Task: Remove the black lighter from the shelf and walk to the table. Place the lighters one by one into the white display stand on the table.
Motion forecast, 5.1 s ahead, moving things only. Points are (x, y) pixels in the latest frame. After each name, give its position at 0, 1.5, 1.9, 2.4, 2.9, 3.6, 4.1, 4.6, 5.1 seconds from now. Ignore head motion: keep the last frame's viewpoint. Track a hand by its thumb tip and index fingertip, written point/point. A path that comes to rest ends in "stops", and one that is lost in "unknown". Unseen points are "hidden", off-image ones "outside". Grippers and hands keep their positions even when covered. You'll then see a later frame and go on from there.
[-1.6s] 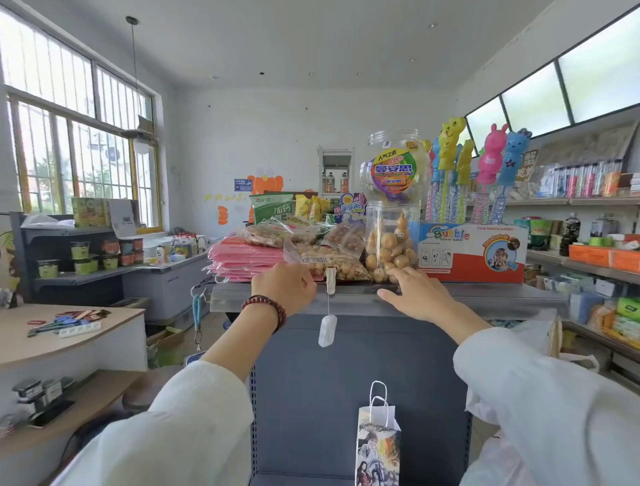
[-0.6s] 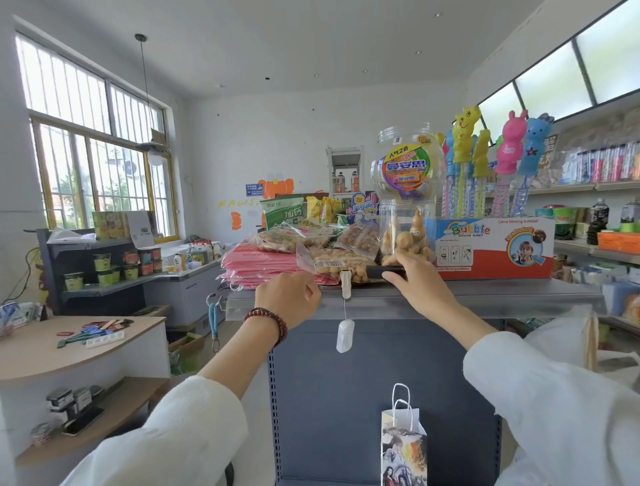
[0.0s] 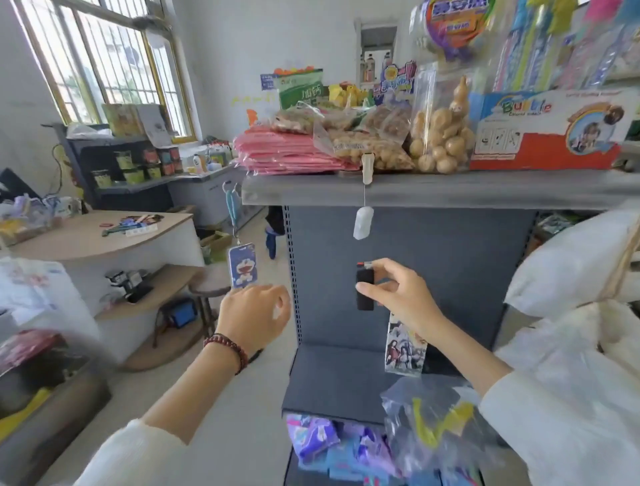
black lighter: (365, 286) (163, 443) (152, 363) (128, 308) (129, 272) (149, 228) (140, 216) (139, 214) (130, 210)
left hand: (286, 298)/(286, 300) outside (66, 405)/(70, 404) (67, 318)/(72, 320) (72, 276)/(75, 278) (115, 233)/(116, 236) (116, 219)/(117, 221) (121, 225)/(122, 226) (117, 217)/(114, 218)
right hand: (358, 285)/(360, 273) (153, 440)/(151, 423) (147, 358)/(144, 348) (123, 304)/(120, 297) (126, 268)/(126, 262) (142, 227)/(145, 222) (133, 216)/(135, 211) (133, 214)/(133, 210) (128, 210)/(123, 208)

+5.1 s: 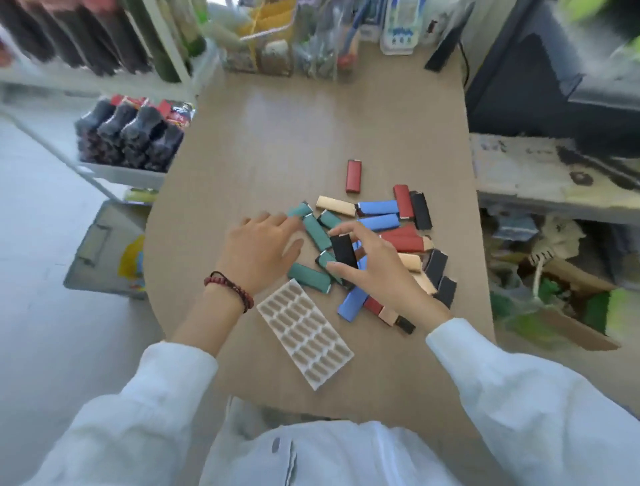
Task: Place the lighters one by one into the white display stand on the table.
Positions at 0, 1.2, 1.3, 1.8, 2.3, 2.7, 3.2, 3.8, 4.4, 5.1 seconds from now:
black lighter: (344, 256) (318, 320) (314, 323) (284, 338) (263, 327) (270, 332) (269, 329) (294, 308) stops
white display stand: (305, 334) (305, 334) (306, 334) (309, 339) (306, 346) (307, 347) (309, 346) (316, 343) (322, 332) (333, 318)
left hand: (297, 240)/(298, 229) (274, 327)/(283, 291) (283, 342)/(293, 291) (283, 367)/(279, 299) (281, 377)/(272, 309) (280, 372)/(275, 311) (282, 371)/(275, 311) (287, 370)/(278, 307) (294, 356)/(294, 282) (308, 342)/(302, 274)
right hand: (326, 263)/(330, 236) (316, 297)/(316, 281) (311, 300)/(311, 284) (290, 319)/(292, 305) (277, 313)/(272, 301) (281, 316)/(275, 301) (273, 311)/(276, 301) (282, 320)/(281, 288) (342, 291)/(348, 266) (336, 273)/(344, 253)

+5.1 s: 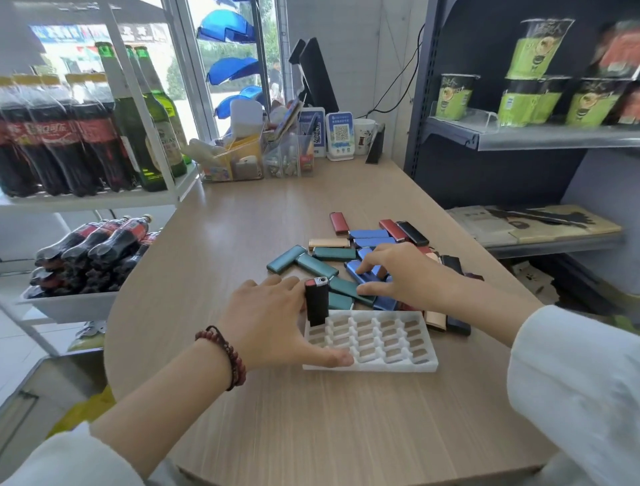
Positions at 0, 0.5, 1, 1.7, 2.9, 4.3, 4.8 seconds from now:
white display stand: (370, 341) (370, 319) (370, 319) (377, 326) stops
blue lighter: (361, 273) (376, 272) (379, 262) (359, 278) (352, 289) stops
gold lighter: hidden hidden hidden hidden hidden (402, 261) (389, 261)
left hand: (353, 357)/(317, 298) (356, 333)/(330, 271) (356, 343)/(325, 279) (363, 348)/(337, 284) (366, 349)/(336, 277) (363, 351)/(335, 278) (355, 350)/(333, 296)
right hand: (355, 288)/(356, 270) (377, 282)/(369, 258) (375, 263)/(374, 243) (366, 269)/(362, 255) (359, 292)/(350, 261) (414, 270)/(416, 253) (393, 241)/(388, 225)

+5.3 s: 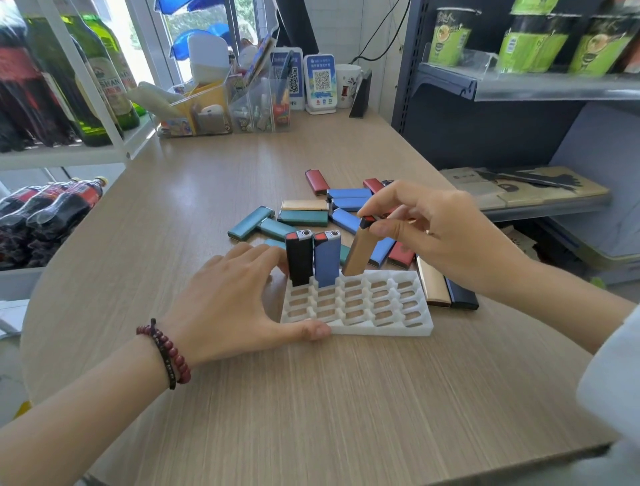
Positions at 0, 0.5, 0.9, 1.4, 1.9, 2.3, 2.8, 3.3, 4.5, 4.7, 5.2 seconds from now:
white display stand: (356, 304) (358, 302) (358, 303) (358, 302) (358, 302) (357, 303) (356, 305) (357, 302) (352, 304) (346, 306) (312, 311)
gold lighter: (361, 248) (357, 251) (353, 261) stops
red lighter: (402, 253) (402, 253) (402, 253) (402, 253) (402, 253) (406, 246) (397, 242) (393, 229) (372, 259) (367, 262) (355, 246)
left hand: (331, 333)/(303, 271) (331, 334)/(299, 268) (331, 333)/(307, 253) (332, 333)/(307, 253) (331, 337)/(302, 272) (329, 341)/(293, 278) (328, 333)/(304, 260) (329, 340)/(297, 274) (323, 339)/(302, 257) (318, 343)/(298, 257) (279, 349)/(259, 268)
right hand: (370, 226)/(359, 212) (366, 229)/(355, 211) (355, 243)/(346, 229) (367, 252)/(355, 219) (394, 248)/(403, 220) (389, 250)/(412, 223) (385, 240)/(395, 207) (392, 204)/(384, 188) (374, 245)/(368, 228) (369, 250)/(368, 233) (357, 253)/(353, 224)

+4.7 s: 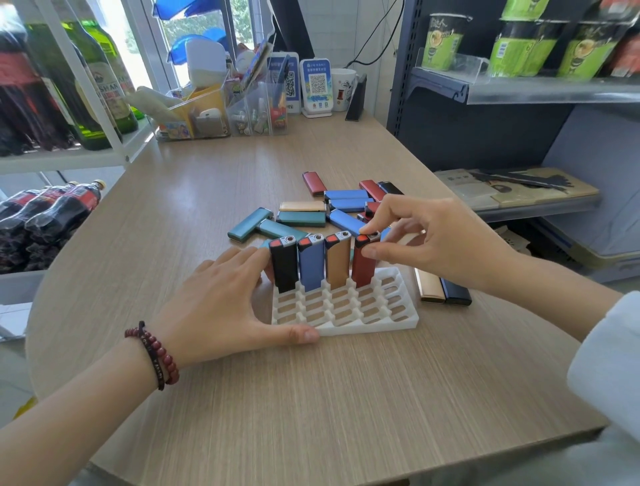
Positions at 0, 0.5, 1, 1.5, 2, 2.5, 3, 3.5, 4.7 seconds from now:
white display stand: (344, 303) (312, 308) (289, 296) (308, 290) (333, 285) (335, 286) (333, 291) (334, 290) (341, 288)
red lighter: (364, 260) (362, 244) stops
green lighter: hidden (326, 253) (326, 253) (350, 237) (414, 213) (395, 232) (383, 240) (379, 244) (392, 243)
left hand: (318, 338)/(297, 256) (281, 344)/(260, 268) (260, 327)/(243, 250) (284, 319)/(261, 245) (311, 315)/(289, 246) (312, 320)/(287, 257) (305, 317)/(289, 256) (306, 319)/(288, 255) (316, 314)/(297, 248)
right hand: (366, 248)/(364, 232) (354, 251)/(350, 224) (338, 251)/(339, 241) (362, 235)/(352, 218) (405, 228)/(405, 210) (382, 233)/(386, 211) (378, 241)/(376, 218) (373, 246)/(365, 220) (417, 239)/(420, 211)

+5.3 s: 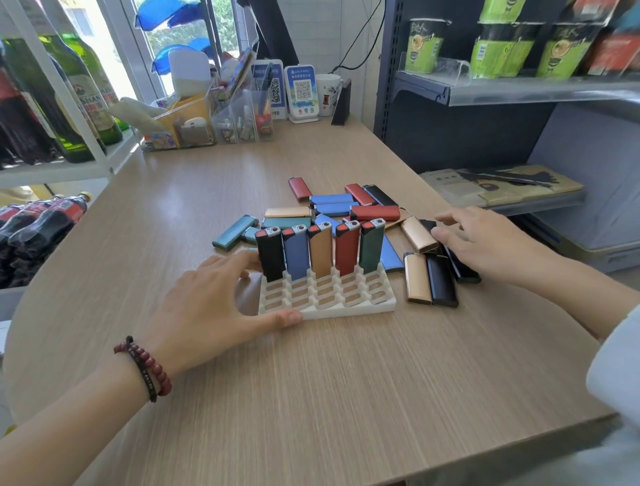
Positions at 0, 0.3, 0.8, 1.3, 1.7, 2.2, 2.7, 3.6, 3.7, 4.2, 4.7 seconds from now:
white display stand: (327, 293) (327, 292) (328, 292) (328, 293) (330, 297) (324, 301) (322, 301) (325, 299) (321, 298) (311, 289) (312, 287)
black lighter: (431, 230) (429, 236) (425, 232) (396, 204) (283, 229) (250, 271) (249, 270) (236, 274) stops
left hand: (303, 319)/(285, 250) (302, 321)/(285, 252) (302, 320)/(283, 256) (301, 323)/(284, 266) (300, 325)/(283, 273) (300, 324)/(280, 271) (296, 324)/(279, 276) (295, 326)/(272, 274) (295, 325)/(263, 283) (279, 313)/(264, 255) (283, 319)/(260, 263)
right hand: (430, 226)/(432, 212) (408, 244)/(428, 214) (404, 245)/(410, 204) (379, 190)/(374, 163) (286, 216)/(280, 188) (272, 255)/(257, 239) (267, 255)/(261, 233) (327, 245)/(327, 205) (337, 246)/(339, 207) (369, 255)/(375, 222) (364, 258)/(372, 229)

